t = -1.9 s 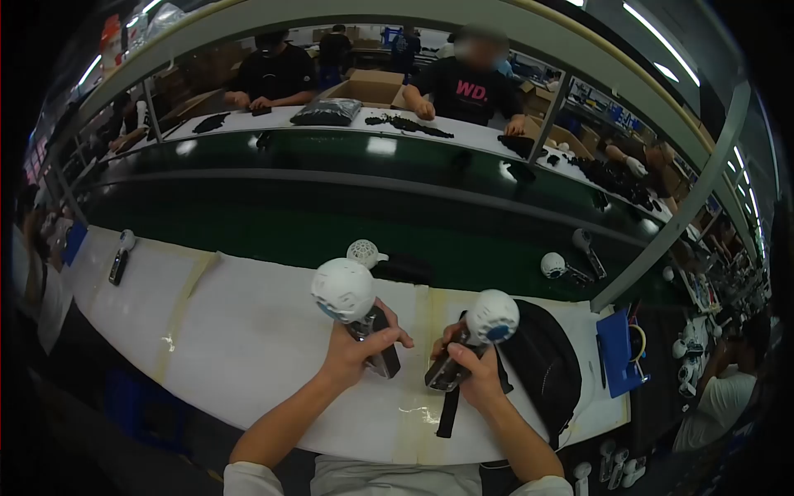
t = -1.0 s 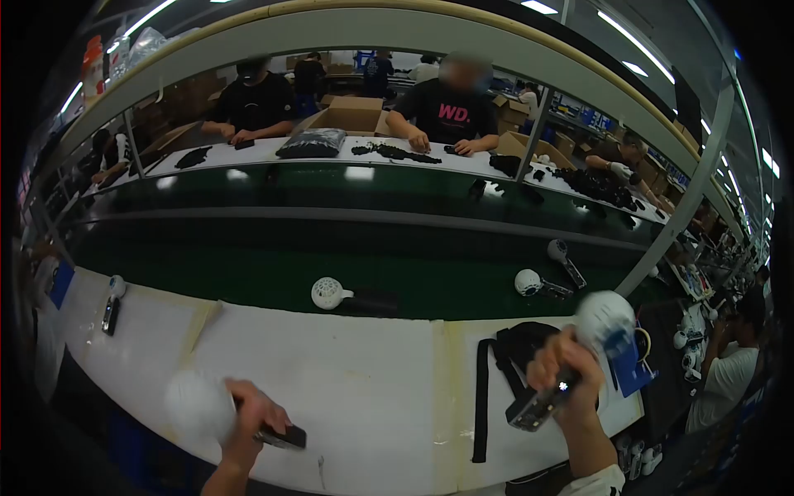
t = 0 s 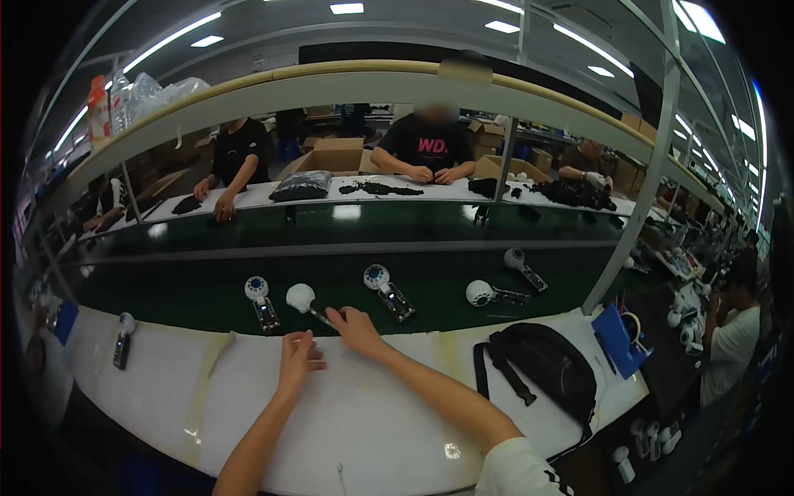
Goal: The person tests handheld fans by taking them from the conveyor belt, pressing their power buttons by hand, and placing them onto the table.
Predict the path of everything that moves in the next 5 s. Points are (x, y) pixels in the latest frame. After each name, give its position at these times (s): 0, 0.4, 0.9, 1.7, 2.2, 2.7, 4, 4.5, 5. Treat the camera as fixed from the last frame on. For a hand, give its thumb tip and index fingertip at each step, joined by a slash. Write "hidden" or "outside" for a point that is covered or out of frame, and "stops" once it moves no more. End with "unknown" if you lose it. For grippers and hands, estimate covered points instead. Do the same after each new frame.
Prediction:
white handheld fan with clear handle: (315, 310) (374, 322) (361, 330) (354, 350) (357, 351) stops
white handheld fan with clear handle: (494, 294) (494, 294) (459, 299) (415, 323) (414, 324) (417, 327) stops
left hand: (311, 334)/(311, 336) (397, 331)/(400, 327) (362, 352)/(361, 339) (363, 368)/(364, 346) (367, 368)/(368, 348) (369, 369)/(370, 348) stops
right hand: (328, 317)/(339, 320) (408, 311)/(412, 318) (473, 308)/(475, 286) (429, 353)/(425, 340) (426, 358)/(424, 339) stops

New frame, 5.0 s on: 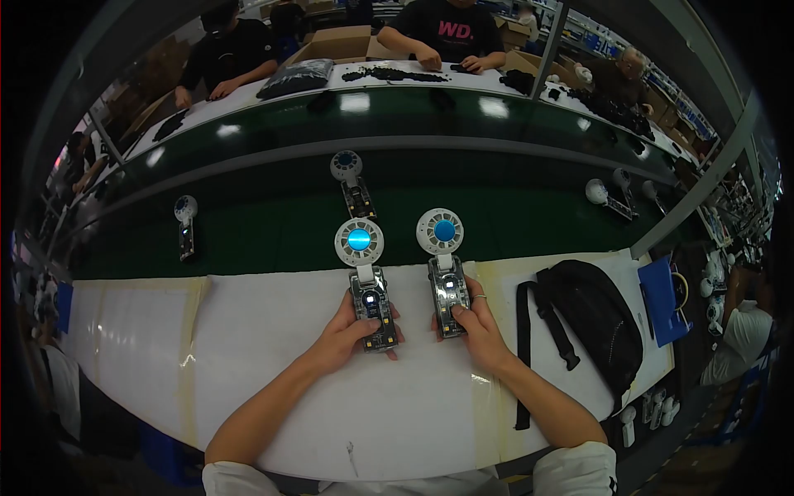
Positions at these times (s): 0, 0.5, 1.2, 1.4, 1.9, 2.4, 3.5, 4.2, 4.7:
white handheld fan with clear handle: (366, 281) (366, 282) (370, 285) (369, 284) (376, 284) (382, 284) (405, 280) (421, 377) outside
white handheld fan with clear handle: (446, 270) (448, 271) (454, 272) (452, 272) (458, 272) (466, 271) (480, 267) (518, 331) (608, 449)
left hand: (377, 323)/(378, 288) (377, 329)/(378, 287) (381, 330)/(380, 286) (382, 330)/(381, 286) (384, 329)/(384, 285) (388, 329)/(387, 286) (401, 329)/(400, 281) (421, 344)/(405, 307) (408, 441)/(397, 402)

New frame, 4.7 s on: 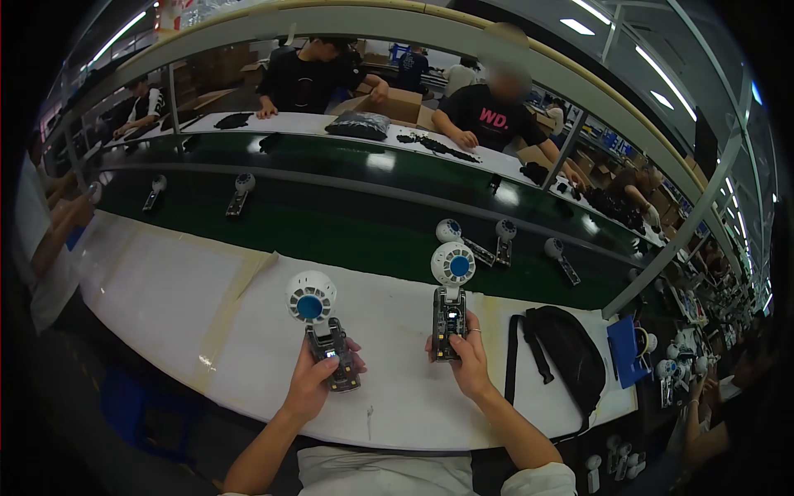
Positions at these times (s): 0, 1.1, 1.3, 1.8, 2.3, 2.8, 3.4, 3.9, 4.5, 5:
white handheld fan with clear handle: (323, 330) (179, 148) (240, 179) (228, 172) stops
white handheld fan with clear handle: (452, 299) (280, 128) (318, 189) (286, 181) stops
white handheld fan with clear handle: (463, 239) (463, 239) (463, 239) (402, 223) (361, 299) (355, 304) (384, 302) (398, 316) (399, 247) (406, 255)
white handheld fan with clear handle: (505, 241) (505, 241) (505, 241) (505, 241) (505, 241) (419, 221) (428, 322) stops
white handheld fan with clear handle: (561, 260) (561, 260) (561, 260) (561, 260) (561, 260) (561, 260) (487, 232) (477, 232) (471, 275) (470, 278)
left hand: (339, 357)/(342, 334) (239, 235)/(232, 226) (276, 202)/(265, 204) (219, 185)/(211, 187) (252, 214)/(249, 207) (361, 306)/(329, 281) (400, 313)/(361, 271) (395, 346)/(381, 314) (398, 271)/(382, 245) (395, 294)/(386, 252)
right hand: (453, 336)/(453, 311) (354, 215)/(361, 211) (326, 214)/(336, 214) (414, 240)/(423, 222) (379, 289)/(403, 280) (410, 242)/(433, 233) (477, 256)/(499, 244) (477, 263)/(479, 255) (483, 292)/(472, 286) (478, 295)/(470, 284)

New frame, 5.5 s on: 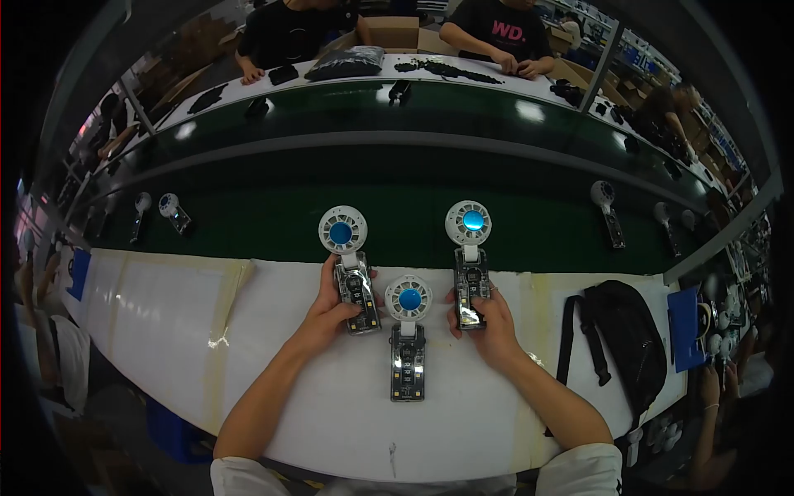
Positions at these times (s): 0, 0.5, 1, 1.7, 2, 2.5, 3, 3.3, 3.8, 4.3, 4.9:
white handheld fan with clear handle: (470, 263) (469, 265) (468, 267) (472, 270) (473, 269) (477, 271) (483, 274) stops

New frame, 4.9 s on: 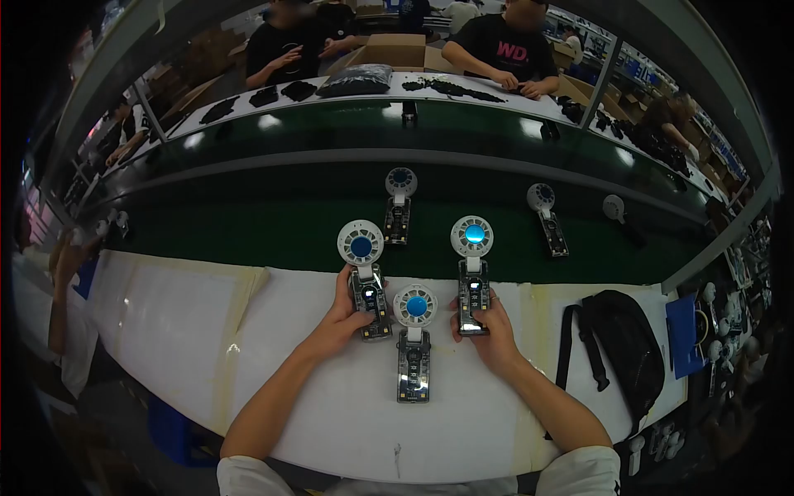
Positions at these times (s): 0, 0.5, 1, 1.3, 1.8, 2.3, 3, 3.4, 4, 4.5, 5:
white handheld fan with clear handle: (365, 278) hidden (70, 424) (233, 237) (202, 223) stops
white handheld fan with clear handle: (473, 273) (558, 450) (720, 439) (459, 246) (412, 245) stops
white handheld fan with clear handle: (398, 205) (398, 205) (398, 205) (398, 205) (308, 202) (303, 215) (350, 283) (370, 266) (376, 266) stops
white handheld fan with clear handle: (547, 217) (547, 217) (547, 217) (547, 217) (475, 210) (484, 327) stops
white handheld fan with clear handle: (624, 218) (624, 218) (624, 218) (624, 218) (624, 218) (624, 218) (553, 239) (585, 259) (528, 237) (533, 241) (531, 243)
left hand: (368, 319)/(354, 260) (333, 302)/(314, 288) (143, 359)/(153, 344) (297, 210)/(288, 209) (315, 218)/(293, 199) (331, 230)/(309, 217) (356, 294)/(346, 270) (368, 290)/(367, 261) (378, 306)/(368, 254) (381, 307)/(370, 255) unknown
right hand: (476, 311)/(468, 290) (494, 331)/(490, 295) (605, 315)/(603, 296) (431, 206)/(447, 207) (462, 231)/(483, 226) (545, 257)/(570, 231) (526, 246)/(537, 239) (531, 276)/(517, 270) (519, 283)/(513, 267) stops

